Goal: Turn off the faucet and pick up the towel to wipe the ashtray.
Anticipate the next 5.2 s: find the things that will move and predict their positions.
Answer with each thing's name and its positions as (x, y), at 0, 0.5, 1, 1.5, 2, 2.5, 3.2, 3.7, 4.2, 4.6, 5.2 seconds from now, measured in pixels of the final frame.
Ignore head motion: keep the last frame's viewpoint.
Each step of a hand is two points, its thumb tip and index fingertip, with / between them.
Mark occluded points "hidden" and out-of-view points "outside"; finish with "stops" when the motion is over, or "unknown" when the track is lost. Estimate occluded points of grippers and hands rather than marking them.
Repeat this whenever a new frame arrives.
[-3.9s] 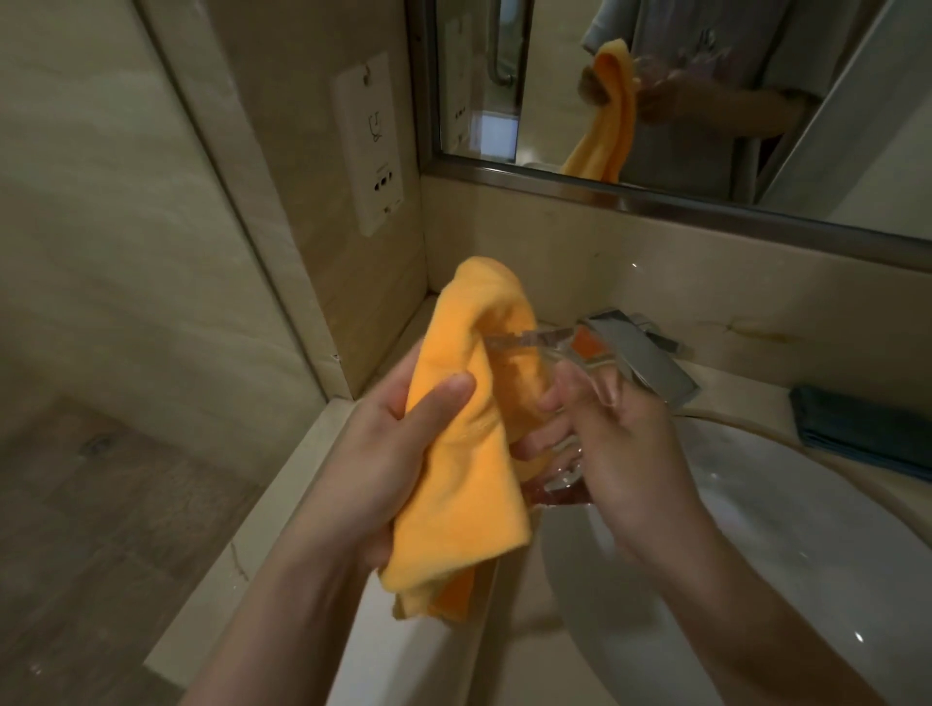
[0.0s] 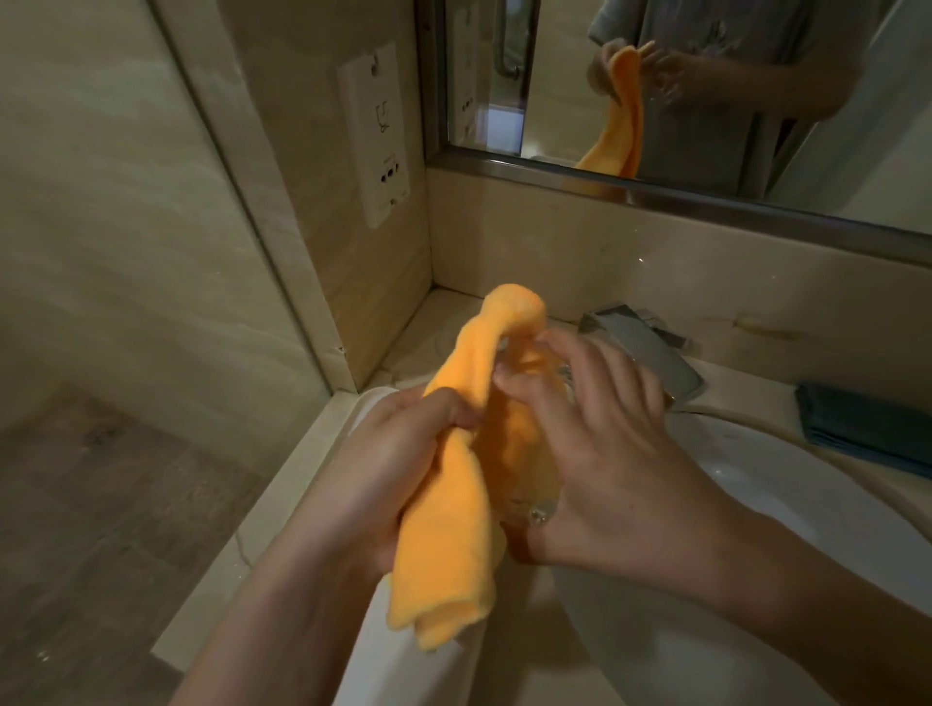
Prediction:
orange towel: (459, 473) (445, 492) (428, 514) (426, 509) (467, 524) (453, 495) (459, 514) (468, 504) (427, 527) (433, 505) (448, 515)
clear glass ashtray: (524, 437) (497, 383) (483, 416) (516, 493) (537, 490) (506, 424) (540, 434) (534, 457) (530, 495) (537, 470) (520, 501)
right hand: (497, 530)/(494, 368) (426, 476)/(490, 281) (444, 535)/(454, 326) (495, 612)/(477, 450) (568, 605)/(497, 458) (522, 531)/(527, 295) (555, 430)/(546, 439) (554, 453)/(542, 463) (538, 464)/(536, 490) (549, 430)/(547, 455) (525, 476)/(517, 489)

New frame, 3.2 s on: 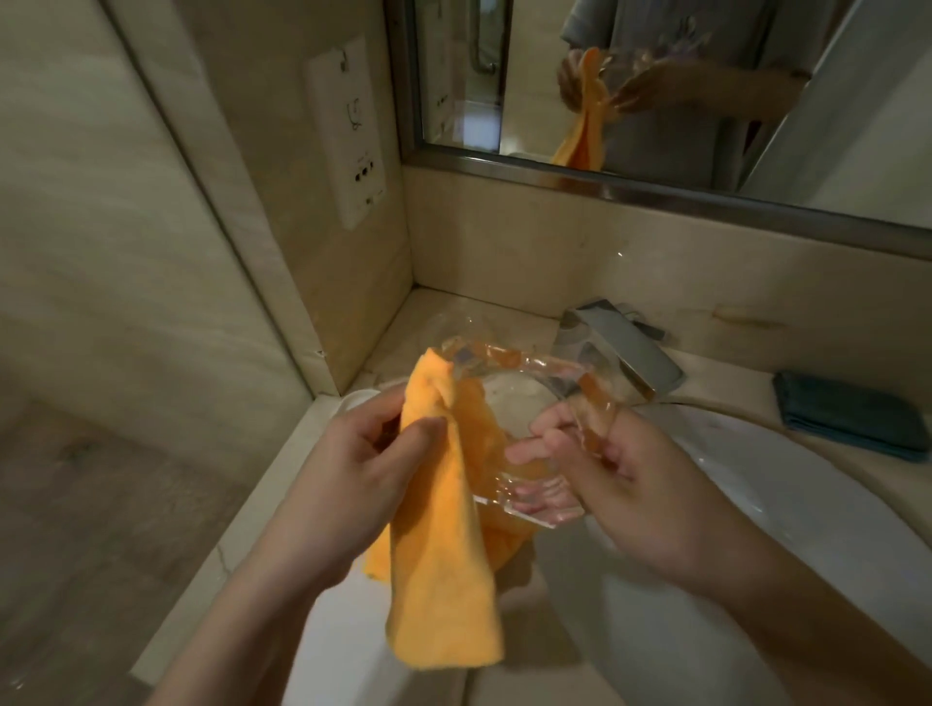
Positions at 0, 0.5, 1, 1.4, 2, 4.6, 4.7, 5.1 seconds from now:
orange towel: (441, 517) (451, 506) (408, 531) (415, 509) (428, 518) hidden (468, 565) (485, 573)
clear glass ashtray: (521, 432) (518, 461) (522, 506) (516, 476) (510, 510) (469, 434) (466, 440) (472, 409)
left hand: (443, 398)/(474, 409) (425, 395)/(449, 413) (484, 376)/(482, 420) (477, 401)/(513, 387) (531, 414)/(557, 416) unknown
right hand: (536, 427)/(527, 438) (536, 451)/(524, 462) (520, 462)/(518, 489) (530, 428)/(529, 453) (508, 475)/(501, 488) (509, 381)/(521, 389) (508, 385)/(517, 416) (523, 356)/(531, 361)

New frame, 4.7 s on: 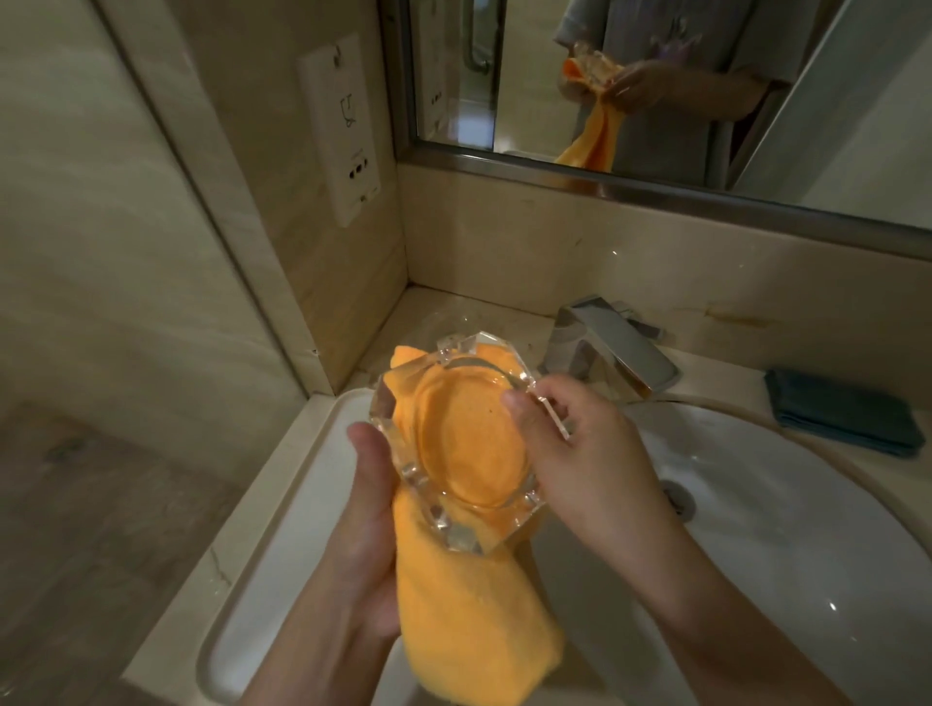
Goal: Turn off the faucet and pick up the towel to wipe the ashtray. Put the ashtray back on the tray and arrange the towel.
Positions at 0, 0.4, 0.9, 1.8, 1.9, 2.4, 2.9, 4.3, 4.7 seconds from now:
orange towel: (466, 565) (484, 573) (360, 450) (395, 467) (395, 467) (395, 467) (395, 467) (431, 407) (467, 313)
clear glass ashtray: (469, 440) (471, 408) (523, 430) outside outside outside (292, 703) (314, 693) (314, 693)
left hand: (371, 446)/(476, 399) (463, 542)/(517, 458) (292, 350)/(345, 349) (302, 662)/(321, 623) (309, 657)/(323, 632) (292, 610)/(316, 591) (290, 618)/(319, 598) (422, 347)/(395, 236) (353, 136)/(352, 135)
right hand: (505, 384)/(515, 415) (520, 355)/(528, 360) (563, 385)/(563, 395) (424, 619)/(433, 636) (403, 625)/(414, 636) (375, 643)/(381, 652) (371, 643)/(390, 656) (407, 222)/(428, 254) (542, 175)/(550, 114)

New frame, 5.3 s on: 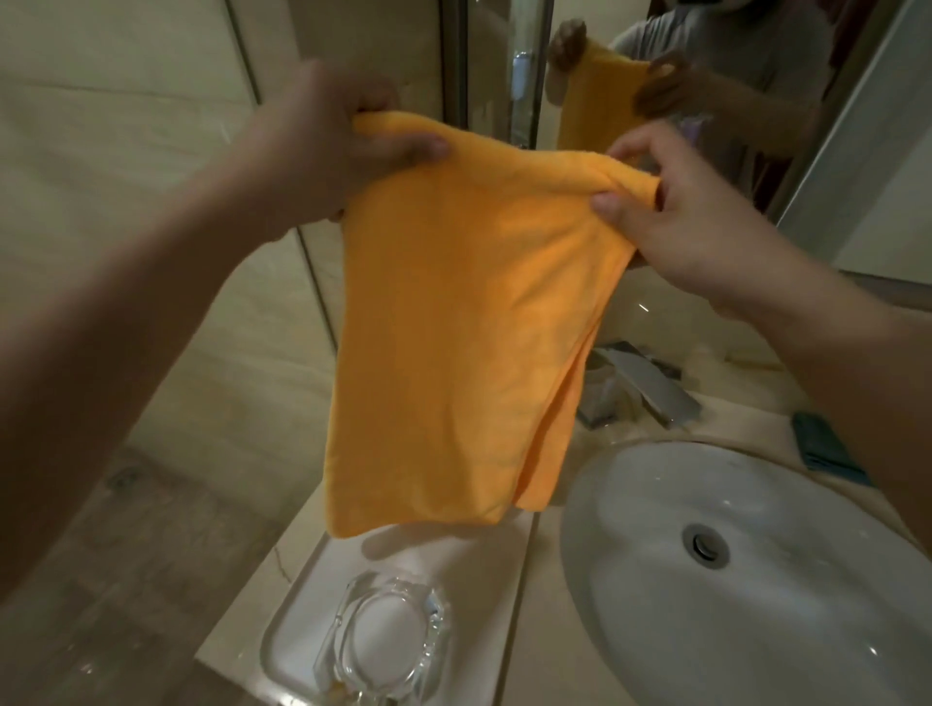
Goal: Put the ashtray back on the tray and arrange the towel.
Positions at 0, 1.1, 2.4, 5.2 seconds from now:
orange towel: (466, 328) (453, 304) (451, 323) (440, 393)
left hand: (459, 128)/(408, 147) (464, 98)/(435, 83) (467, 128)/(471, 50) (404, 214)/(416, 207)
right hand: (587, 182)/(588, 154) (542, 238)/(505, 285) (576, 222)/(583, 217) (542, 338)/(575, 285)

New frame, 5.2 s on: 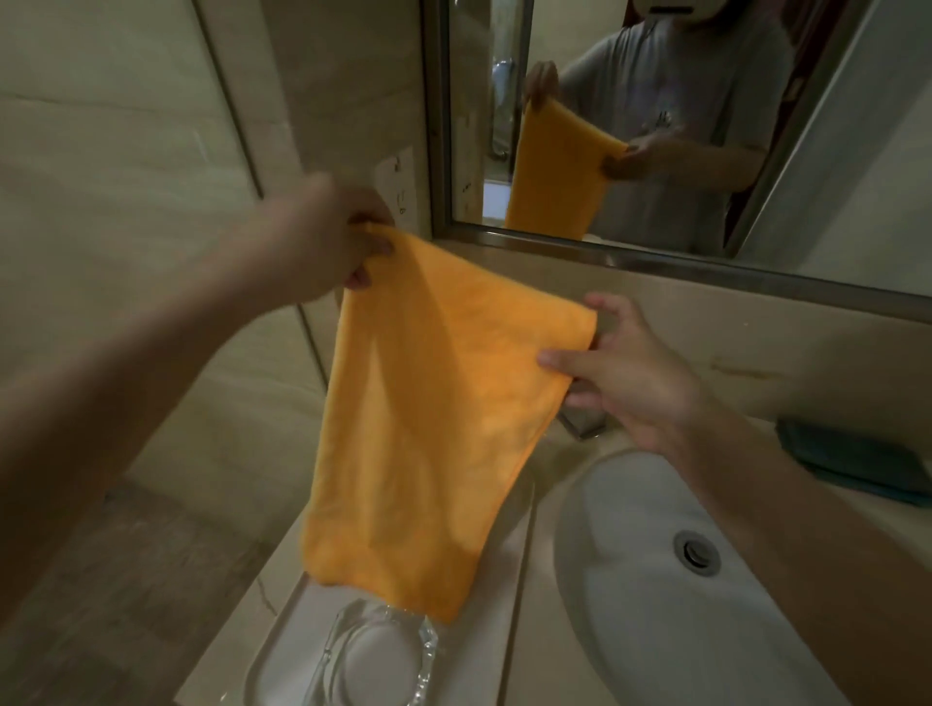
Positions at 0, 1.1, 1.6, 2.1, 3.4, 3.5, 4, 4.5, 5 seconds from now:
orange towel: (430, 415) (419, 496) (421, 505) (422, 516) (440, 508) (435, 508) (429, 513) stops
left hand: (389, 232)/(401, 224) (326, 474)/(345, 472) (328, 482)/(345, 480) (327, 532)/(331, 511) (414, 554)/(395, 472) (404, 557)/(387, 470) (342, 618)/(332, 577) (328, 698)/outside (335, 702)/outside
right hand: (533, 356)/(565, 300) (465, 521)/(460, 507) (452, 565)/(443, 553) (470, 584)/(450, 576) (455, 618)/(446, 569) (461, 588)/(450, 554) (496, 614)/(490, 589) outside outside

